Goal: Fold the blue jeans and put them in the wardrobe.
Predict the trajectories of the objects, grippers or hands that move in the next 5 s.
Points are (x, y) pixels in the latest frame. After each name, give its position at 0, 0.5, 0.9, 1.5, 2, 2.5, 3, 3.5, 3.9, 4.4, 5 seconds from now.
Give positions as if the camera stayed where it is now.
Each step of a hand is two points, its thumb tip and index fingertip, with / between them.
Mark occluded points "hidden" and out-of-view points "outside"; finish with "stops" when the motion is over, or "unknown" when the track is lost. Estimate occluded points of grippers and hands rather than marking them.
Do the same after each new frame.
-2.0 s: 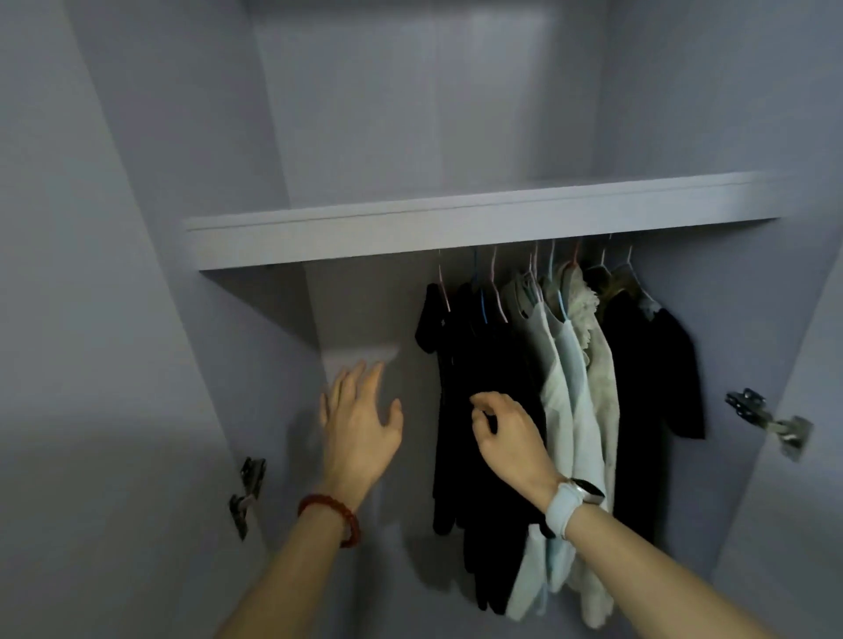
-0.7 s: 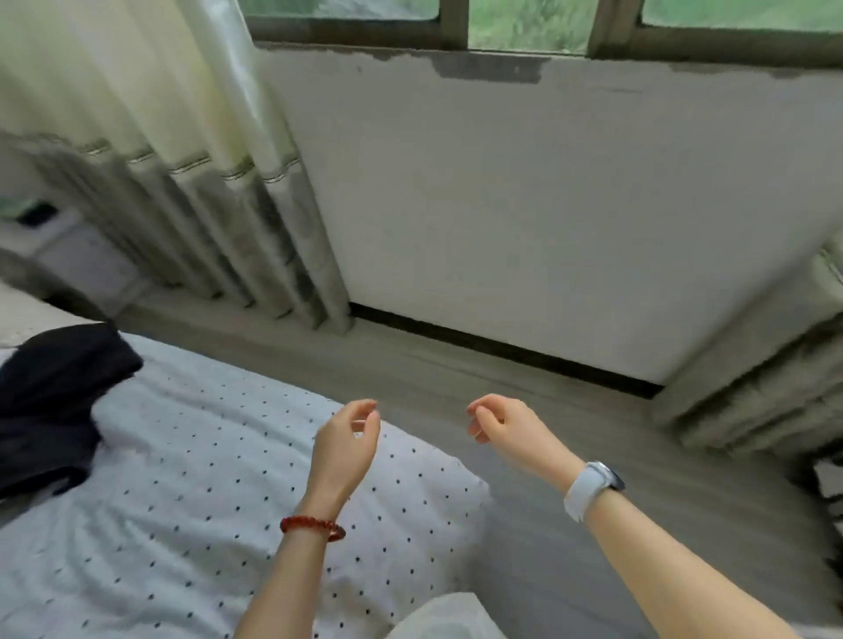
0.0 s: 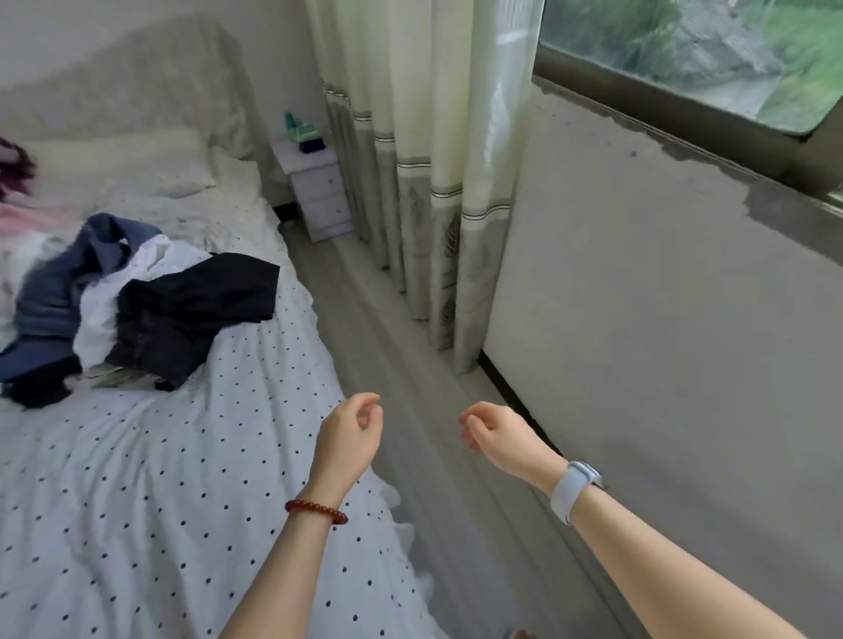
blue jeans: (63, 287) (63, 287) (63, 287) (63, 287) (107, 284) (45, 284) outside outside (395, 145) outside outside
left hand: (375, 403)/(379, 393) (277, 352)/(277, 345) (167, 279)/(166, 278) (92, 266)/(90, 275) (92, 282)/(84, 297) outside outside unknown
right hand: (472, 414)/(456, 423) (375, 329)/(361, 342) (266, 242)/(256, 251) (102, 248)/(61, 228) (156, 251)/(137, 266) (10, 244)/(4, 257) outside unknown

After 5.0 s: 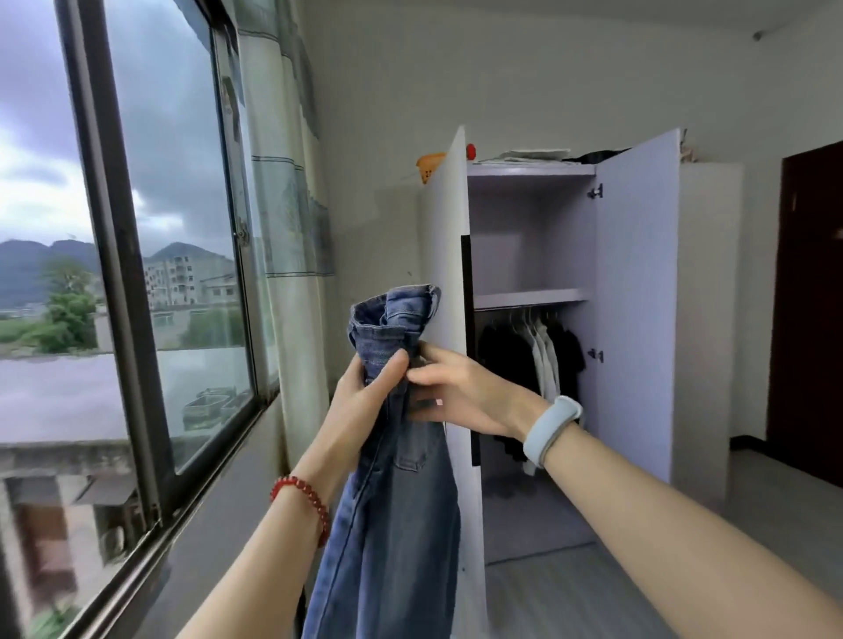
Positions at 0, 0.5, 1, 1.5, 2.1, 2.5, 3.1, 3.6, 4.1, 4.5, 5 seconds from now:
blue jeans: (393, 481) (430, 549) (472, 571) (470, 610) (451, 632) (472, 626) (469, 633) (448, 599) (431, 572) (467, 539) outside
left hand: (407, 351)/(408, 349) (321, 431)/(330, 446) (356, 432)/(359, 435) (411, 485)/(386, 472) (392, 476)/(395, 474) (414, 471)/(418, 467) (410, 472)/(401, 470) (414, 477)/(403, 440) (367, 428)/(368, 403) (419, 390)/(433, 416) (813, 401)/(815, 435)
right hand: (403, 374)/(380, 357) (547, 410)/(533, 408) (534, 437)/(550, 398) (530, 468)/(544, 475) (548, 537)/(532, 532) (505, 488)/(543, 513) (510, 493)/(538, 488) (453, 414)/(446, 442) (436, 433)/(433, 421) (487, 389)/(493, 402) outside

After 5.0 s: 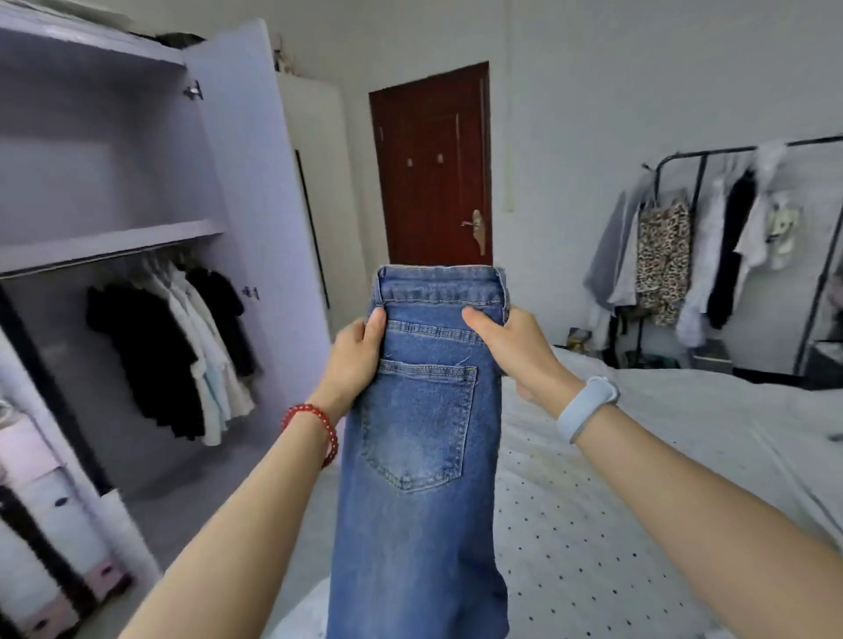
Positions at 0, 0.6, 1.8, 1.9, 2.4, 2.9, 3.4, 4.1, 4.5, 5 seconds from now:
blue jeans: (421, 461) (516, 467) (472, 561) (457, 564) (459, 578) (457, 565) (476, 571) (511, 522) (489, 493) (485, 548)
left hand: (380, 307)/(389, 336) (508, 387)/(507, 399) outside outside outside outside (439, 578)/(427, 599) (528, 499)/(520, 493) (454, 457)/(476, 473) (479, 507)/(482, 511)
right hand: (459, 305)/(457, 316) (548, 394)/(552, 405) outside (400, 638)/outside (401, 619)/(393, 605) (412, 611)/(400, 587) (481, 542)/(478, 536) (529, 440)/(531, 447) (511, 459)/(505, 440) (524, 548)/(532, 492)

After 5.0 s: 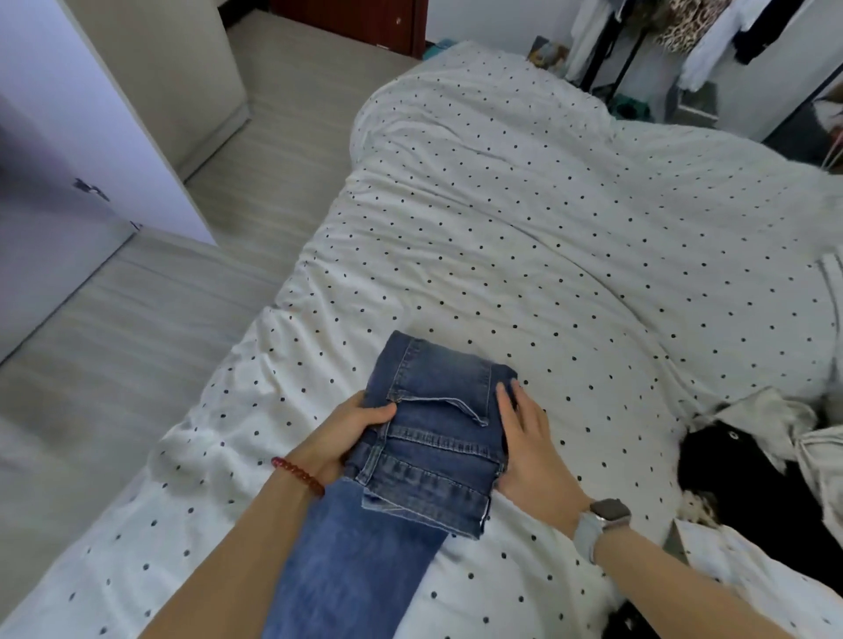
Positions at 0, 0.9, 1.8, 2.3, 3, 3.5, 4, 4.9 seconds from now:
blue jeans: (408, 474) (392, 469) outside outside (331, 619) (412, 495) (425, 487) (416, 515)
left hand: (402, 405)/(406, 397) (433, 460)/(403, 421) outside outside (377, 618)/(326, 520) (420, 516)/(427, 497) (381, 389)/(378, 419) (351, 443)/(351, 465)
right hand: (472, 461)/(502, 380) (478, 392)/(501, 387) outside (334, 594)/(354, 571) (402, 496)/(412, 487) (479, 437)/(507, 431) (522, 435)/(519, 428) (520, 529)/(524, 538)

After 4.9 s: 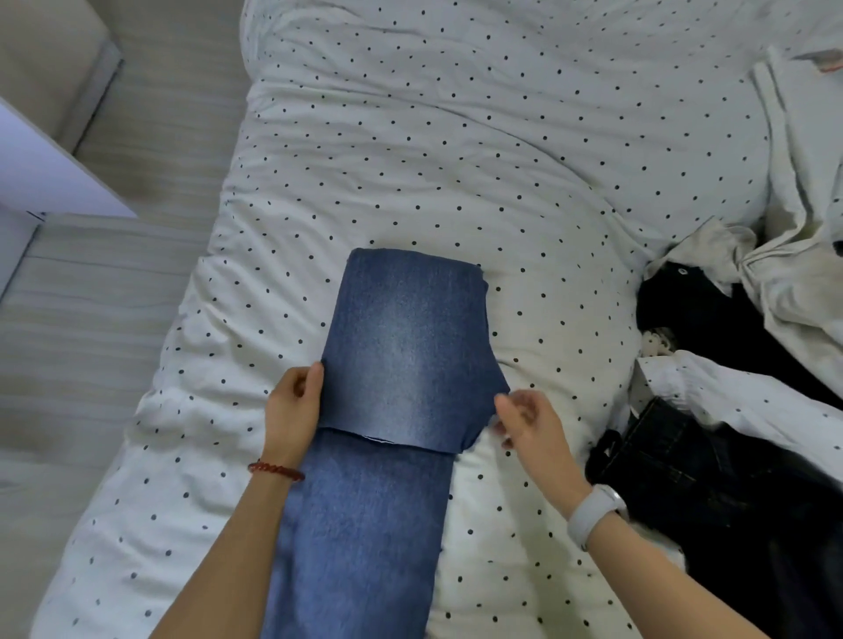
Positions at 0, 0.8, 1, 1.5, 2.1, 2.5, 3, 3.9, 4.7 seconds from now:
blue jeans: (395, 408) (397, 411) (396, 393) (350, 475) (328, 616) (342, 610) (334, 602) outside hidden
left hand: (317, 362)/(324, 382) (311, 381)/(287, 352) (452, 397)/(429, 352) (302, 451)/(314, 439) outside outside outside outside unknown
right hand: (493, 394)/(498, 401) (513, 377)/(516, 353) (450, 284)/(473, 269) (378, 372)/(395, 340) outside outside (331, 575)/(323, 488) (357, 599)/(312, 555) unknown

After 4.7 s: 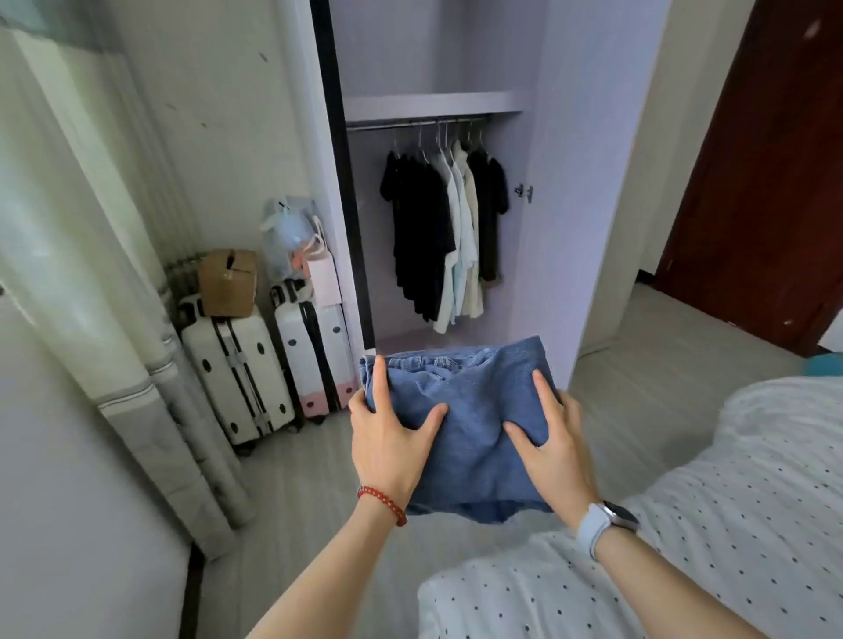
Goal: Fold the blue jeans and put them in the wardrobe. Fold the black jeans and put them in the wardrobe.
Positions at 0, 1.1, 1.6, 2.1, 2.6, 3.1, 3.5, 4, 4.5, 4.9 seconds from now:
blue jeans: (464, 428) (472, 134) (474, 38) (448, 36) (443, 70) (444, 68) (476, 58) hidden hidden hidden
left hand: (446, 402)/(379, 350) (458, 107)/(427, 76) (462, 18)/outside (437, 21)/outside (443, 73)/(439, 61) (435, 62)/(434, 47) (440, 58)/(436, 53) (432, 227)/(423, 228) (442, 449)/(431, 461) (366, 638)/outside
right hand: (504, 421)/(535, 367) (499, 126)/(515, 95) (498, 29)/outside (466, 23)/outside (448, 73)/(445, 65) (457, 61)/(455, 53) (472, 66)/(466, 65) (437, 221)/(433, 226) (398, 402)/(401, 418) (291, 562)/(300, 588)

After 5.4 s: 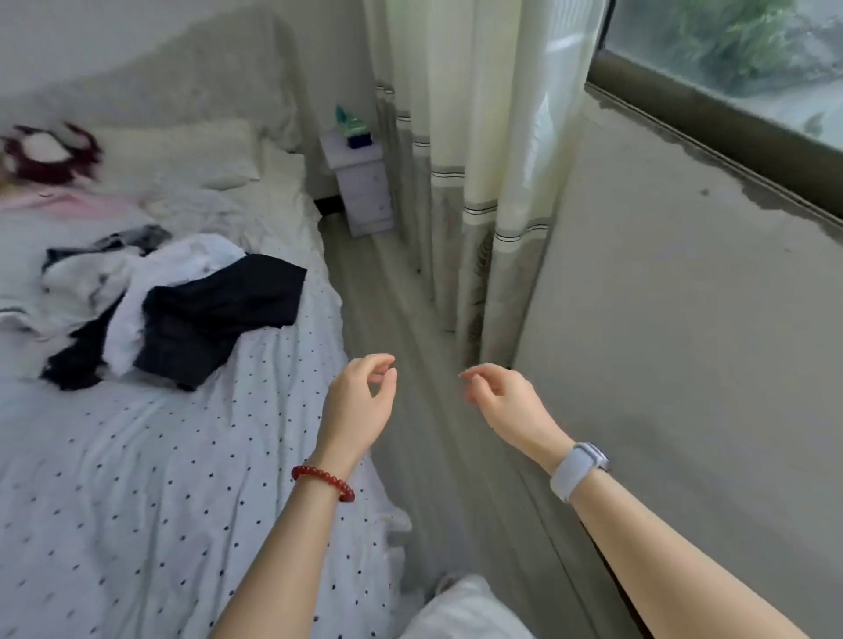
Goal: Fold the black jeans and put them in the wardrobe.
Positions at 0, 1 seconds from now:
left hand: (390, 367)/(395, 354) (163, 335)/(152, 351)
right hand: (476, 377)/(455, 379) (204, 257)/(191, 261)

